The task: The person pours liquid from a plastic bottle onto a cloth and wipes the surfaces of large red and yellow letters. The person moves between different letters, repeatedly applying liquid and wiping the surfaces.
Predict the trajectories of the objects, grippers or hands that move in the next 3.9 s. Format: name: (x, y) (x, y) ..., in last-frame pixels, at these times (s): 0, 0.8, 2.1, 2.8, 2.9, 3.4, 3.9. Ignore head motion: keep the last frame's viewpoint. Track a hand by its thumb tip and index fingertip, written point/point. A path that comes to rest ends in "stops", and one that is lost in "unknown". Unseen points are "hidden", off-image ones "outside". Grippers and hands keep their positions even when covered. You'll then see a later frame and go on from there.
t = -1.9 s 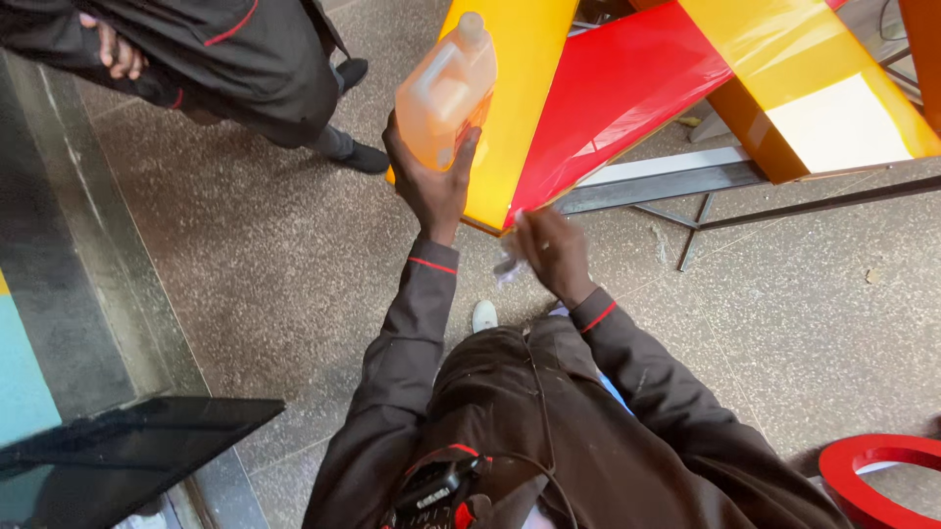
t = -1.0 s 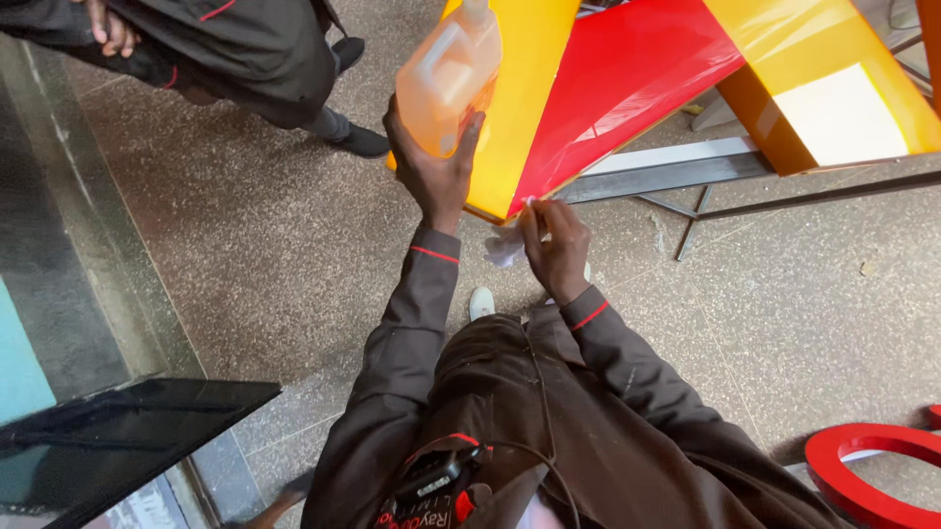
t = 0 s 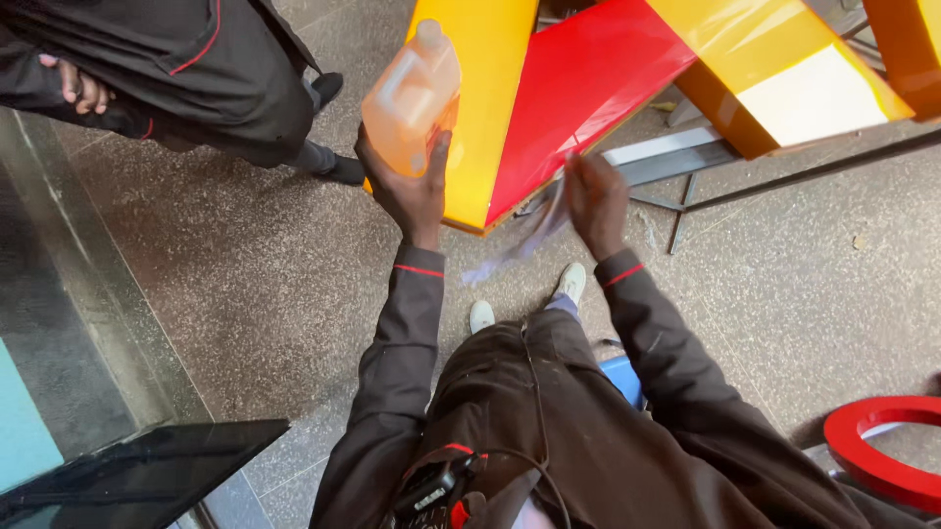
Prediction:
translucent plastic bottle with red label: (412, 101) (409, 98) (457, 108) (464, 94) (466, 95) (459, 88) (465, 96)
white cloth rag: (529, 235) (545, 197) (533, 207) (526, 179) (529, 174) (498, 193) (475, 204)
left hand: (452, 136)/(368, 120) (449, 134)/(368, 118) (441, 144)/(409, 98) (426, 114)/(456, 60) (421, 117)/(461, 58) (422, 147)/(461, 47) (435, 123)/(468, 59)
right hand: (567, 167)/(570, 167) (558, 190)/(549, 178) (574, 131)/(569, 98) (542, 117)/(553, 110) (542, 120)/(544, 110) (498, 147)/(491, 130) (478, 165)/(471, 143)

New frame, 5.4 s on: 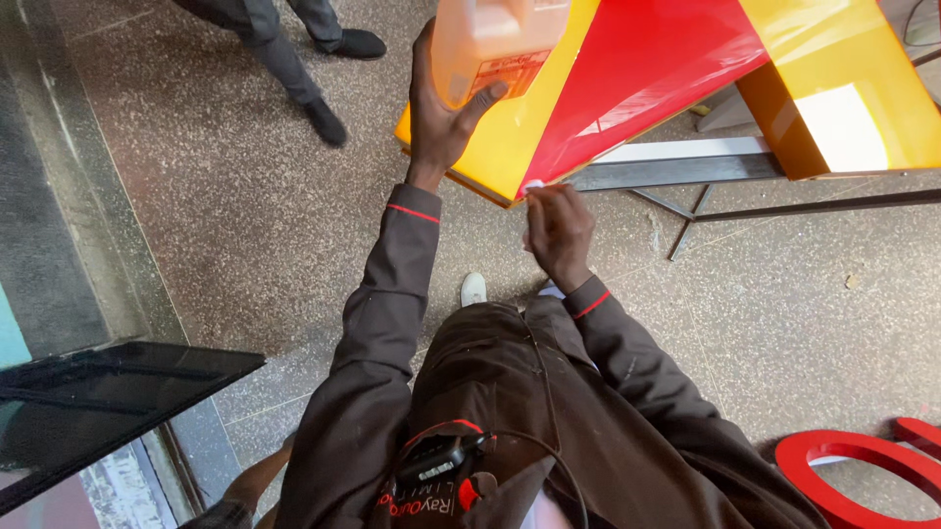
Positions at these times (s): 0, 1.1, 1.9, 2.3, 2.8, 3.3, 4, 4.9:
translucent plastic bottle with red label: (497, 41) (502, 32) (453, 13) (446, 16) (443, 11) outside outside outside
white cloth rag: (531, 191) (503, 209) (618, 212) (596, 191) (594, 158) (636, 95) (615, 106) (621, 94)
left hand: (509, 78)/(443, 8) (511, 83)/(452, 13) (475, 63)/(398, 15) (477, 65)/(397, 21) (482, 54)/(399, 13) outside outside outside
right hand: (535, 203)/(530, 200) (511, 232)/(501, 217) (654, 113)/(649, 86) (522, 127)/(511, 83) (552, 75)/(537, 34) outside outside outside

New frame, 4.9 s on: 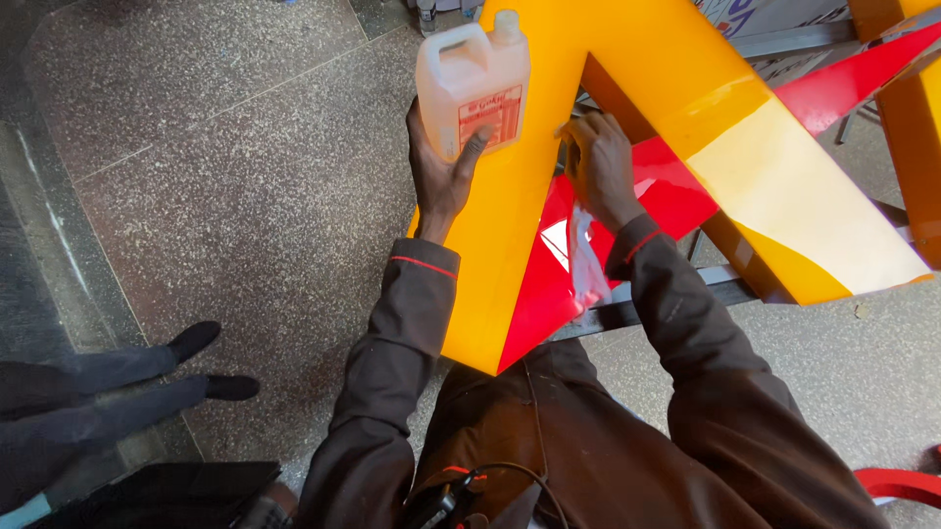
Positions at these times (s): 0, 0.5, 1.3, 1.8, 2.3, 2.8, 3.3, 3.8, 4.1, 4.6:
white cloth rag: (585, 257) (584, 258) (581, 279) (586, 270) (593, 219) (584, 258) (585, 280) (584, 252) (583, 257) (581, 263)
right hand: (567, 147)/(558, 138) (567, 132)/(556, 126) (566, 170)/(551, 170) (574, 166)/(564, 166) (613, 139)/(615, 135) (568, 145)/(561, 139) (566, 171)/(554, 167) (570, 135)/(562, 132) (573, 144)/(559, 139) (570, 154)/(558, 150)

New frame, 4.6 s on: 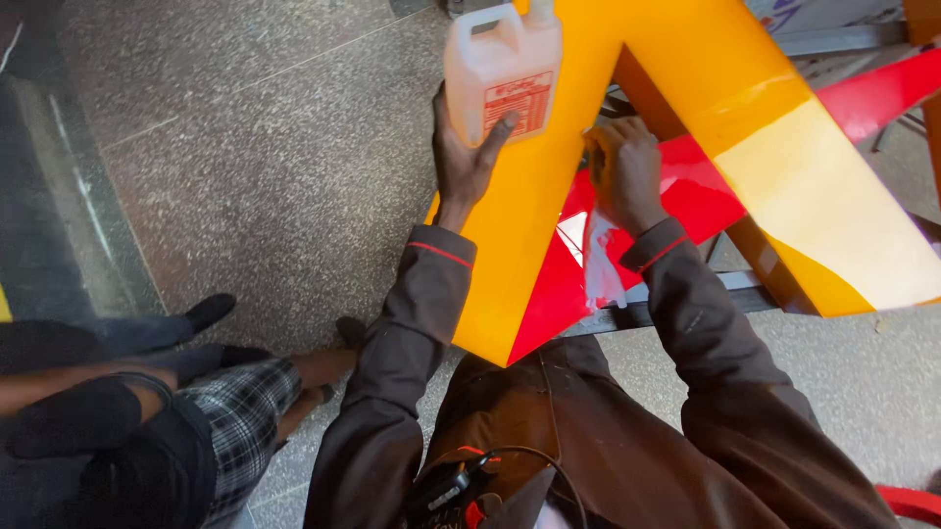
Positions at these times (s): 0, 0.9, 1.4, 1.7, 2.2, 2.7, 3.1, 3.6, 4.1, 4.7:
white cloth rag: (600, 259) (607, 267) (608, 275) (608, 279) (625, 227) (621, 243) (625, 219) (626, 243) stops
right hand: (597, 146)/(585, 142) (588, 151)/(583, 147) (590, 165)/(579, 162) (584, 170)/(578, 167) (605, 121)/(596, 126) (587, 128)/(590, 133) (609, 112)/(611, 115) (588, 148)/(582, 142) (591, 136)/(587, 145) (586, 154)/(583, 156)

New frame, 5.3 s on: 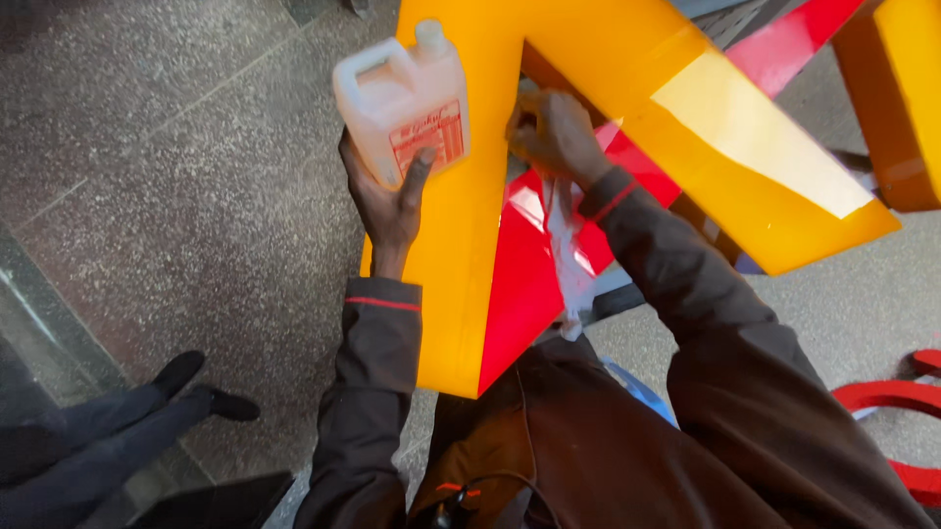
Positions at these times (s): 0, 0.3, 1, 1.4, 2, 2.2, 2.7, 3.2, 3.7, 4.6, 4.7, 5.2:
white cloth rag: (566, 250) (567, 255) (567, 246) (572, 252) (570, 256) (574, 256) (574, 245) (579, 231) (570, 191) (568, 227) (567, 227) (566, 245)
right hand: (513, 146)/(512, 145) (519, 145)/(516, 148) (517, 146)/(517, 145) (513, 154)/(508, 151) (507, 149)/(509, 148) (499, 160)/(509, 152) (514, 146)/(512, 145) (524, 109)/(524, 104) (564, 115)/(549, 87) (513, 147)/(520, 146) (515, 146)/(517, 141) (517, 167)/(515, 160)

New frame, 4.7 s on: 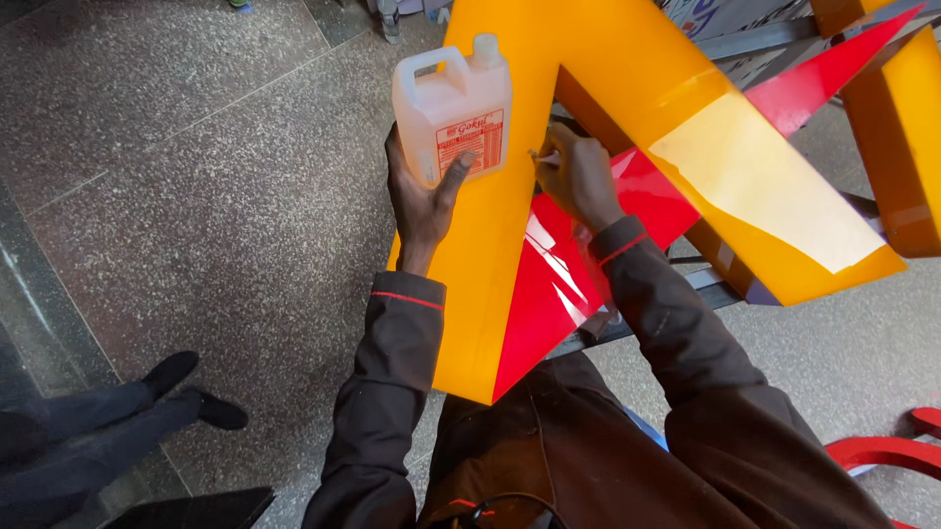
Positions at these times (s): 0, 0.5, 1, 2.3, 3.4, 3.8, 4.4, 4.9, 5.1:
white cloth rag: (585, 247) (585, 262) (581, 254) (543, 160) (589, 227) (586, 238) (587, 236) (592, 215) (591, 206)
right hand: (541, 166)/(543, 162) (543, 185)/(541, 178) (540, 177)/(541, 175) (549, 188)/(536, 174) (538, 228)/(527, 191) (529, 233)/(523, 205) (529, 224)/(527, 193) (532, 185)/(532, 154) (531, 187)/(534, 146)

